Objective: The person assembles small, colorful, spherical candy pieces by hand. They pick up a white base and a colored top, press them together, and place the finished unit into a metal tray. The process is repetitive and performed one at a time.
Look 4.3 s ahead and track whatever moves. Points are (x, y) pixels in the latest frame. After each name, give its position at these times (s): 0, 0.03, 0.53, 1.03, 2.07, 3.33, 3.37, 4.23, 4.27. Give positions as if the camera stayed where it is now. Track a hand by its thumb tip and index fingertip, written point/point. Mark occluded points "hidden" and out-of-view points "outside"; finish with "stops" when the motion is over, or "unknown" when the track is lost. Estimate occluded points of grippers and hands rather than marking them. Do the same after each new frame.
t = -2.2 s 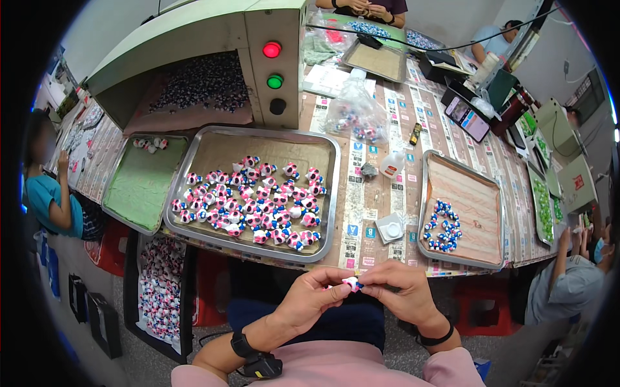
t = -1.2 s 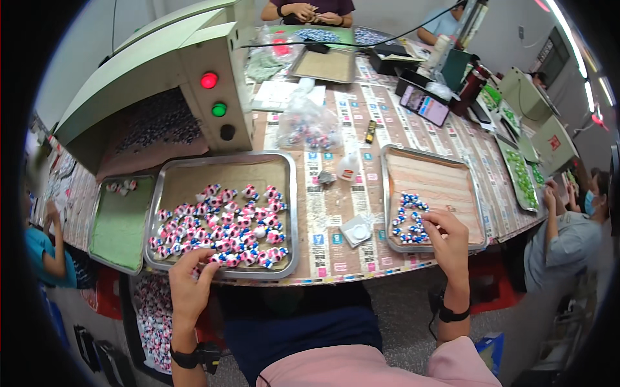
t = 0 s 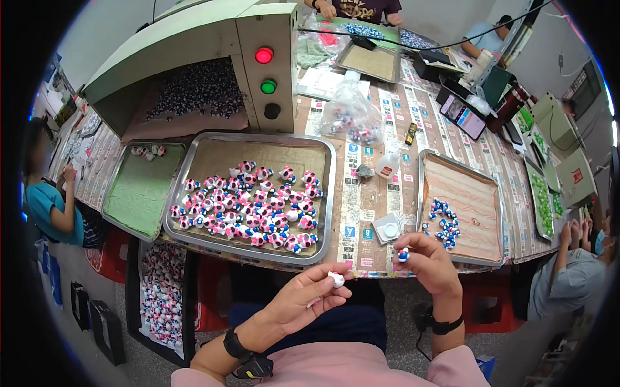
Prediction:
white and pink round piece: (336, 280) (337, 280) (352, 276) (348, 283) (357, 290) (352, 285) (351, 285) (309, 243) (306, 238)
small blue and white piece: (403, 255) (402, 257) (373, 272) (363, 284) (398, 233) (360, 284) (360, 285) (319, 246) (315, 241)
left hand: (330, 279)/(344, 265) (331, 280)/(345, 265) (352, 277)/(362, 265) (347, 284)/(357, 272) (347, 290)/(360, 278) (351, 290)/(356, 277) (352, 291)/(356, 277) (312, 252)/(312, 234) (306, 247)/(307, 229)
right hand: (406, 255)/(400, 247) (403, 258)/(397, 248) (375, 276)/(368, 262) (372, 288)/(357, 275) (403, 238)/(403, 227) (366, 290)/(363, 278) (365, 290)/(363, 279) (410, 262)/(409, 253) (417, 258)/(416, 250)

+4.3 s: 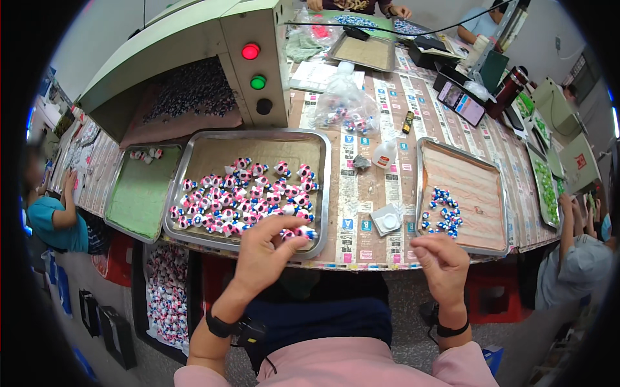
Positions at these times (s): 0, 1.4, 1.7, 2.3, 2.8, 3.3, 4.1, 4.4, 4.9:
white and pink round piece: (286, 234) (338, 272) (339, 280) (343, 281) (349, 275) (350, 278) (280, 214) hidden hidden
small blue and white piece: hidden hidden (404, 230) (392, 220) (376, 251) (358, 279) hidden hidden hidden
left hand: (303, 241)/(303, 223) (331, 274)/(346, 256) (330, 279)/(344, 265) (334, 281)/(347, 270) (343, 280)/(349, 266) (346, 285)/(350, 271) (286, 220)/(277, 209) (261, 204)/(253, 185) (158, 171)/(129, 153)
right hand: (417, 249)/(416, 241) (406, 242)/(405, 231) (406, 236)/(402, 227) (397, 223)/(396, 218) (385, 255)/(383, 247) (366, 284)/(364, 275) (371, 278)/(366, 268) (375, 278)/(371, 270) (372, 286)/(368, 279)

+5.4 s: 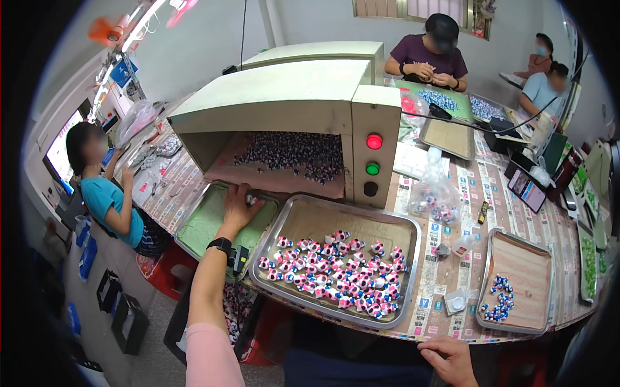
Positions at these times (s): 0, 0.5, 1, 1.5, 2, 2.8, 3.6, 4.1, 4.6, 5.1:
small blue and white piece: hidden hidden hidden hidden hidden (475, 320) (469, 307) (458, 300) (447, 320) (423, 349)
left hand: (260, 204)/(248, 186) (251, 220)/(250, 211) (254, 229)/(245, 226) (203, 214)/(216, 213) (274, 262)/(300, 259) (408, 338)/(418, 334) (403, 352)/(414, 341) (403, 353)/(413, 344) (408, 347)/(416, 341) (408, 352)/(416, 343)
right hand: (427, 352)/(425, 346) (425, 356)/(424, 349) (428, 361)/(428, 355) (454, 351)/(455, 344) (504, 305)/(506, 296) (477, 323)/(475, 312) (469, 312)/(470, 303) (460, 305)/(461, 298) (449, 326)/(451, 317) (426, 354)/(428, 344)

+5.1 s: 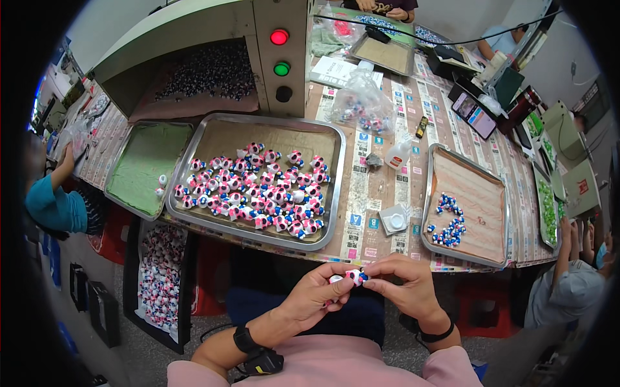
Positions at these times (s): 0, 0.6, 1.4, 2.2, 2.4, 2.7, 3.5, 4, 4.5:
white and pink round piece: (355, 277) (352, 282) (277, 157) hidden hidden hidden hidden hidden hidden
white and pink round piece: (336, 281) (331, 280) hidden (339, 265) (348, 265) (343, 270) (356, 272) (356, 276) (360, 280)
small blue and white piece: hidden hidden hidden (416, 239) (405, 230) (402, 221) (383, 254) (365, 276) (370, 279)
white and pink round piece: hidden hidden hidden (315, 292) (320, 294) (317, 298) (327, 296) (333, 279) (332, 280)
left hand: (347, 281)/(355, 270) (348, 286)/(353, 276) (277, 160)/(276, 149) (340, 270)/(351, 250) (345, 271)/(356, 251) (340, 277)/(351, 258) (347, 278)/(356, 263) (353, 282)/(357, 270) (355, 281)/(359, 272)
right hand: (368, 283)/(367, 271) (364, 291)/(362, 276) (451, 236)/(452, 228) (420, 243)/(416, 233) (409, 235)/(407, 227) (407, 226)/(407, 217) (390, 259)/(388, 248) (372, 281)/(370, 269) (377, 282)/(372, 270)

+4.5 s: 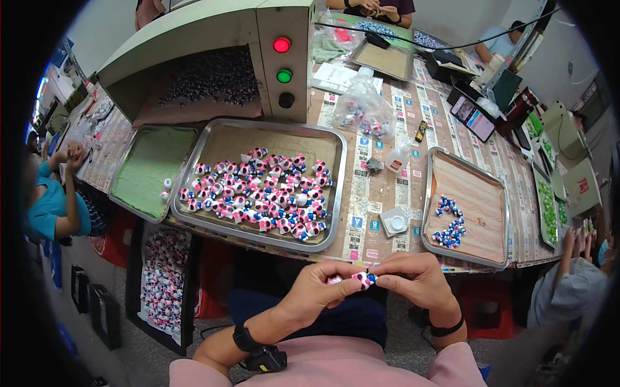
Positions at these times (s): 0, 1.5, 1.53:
left hand: (357, 281)/(361, 273) (335, 289)/(347, 277) (334, 289)/(347, 275)
right hand: (378, 282)/(373, 270) (439, 219)/(437, 208) (438, 220)/(436, 209)

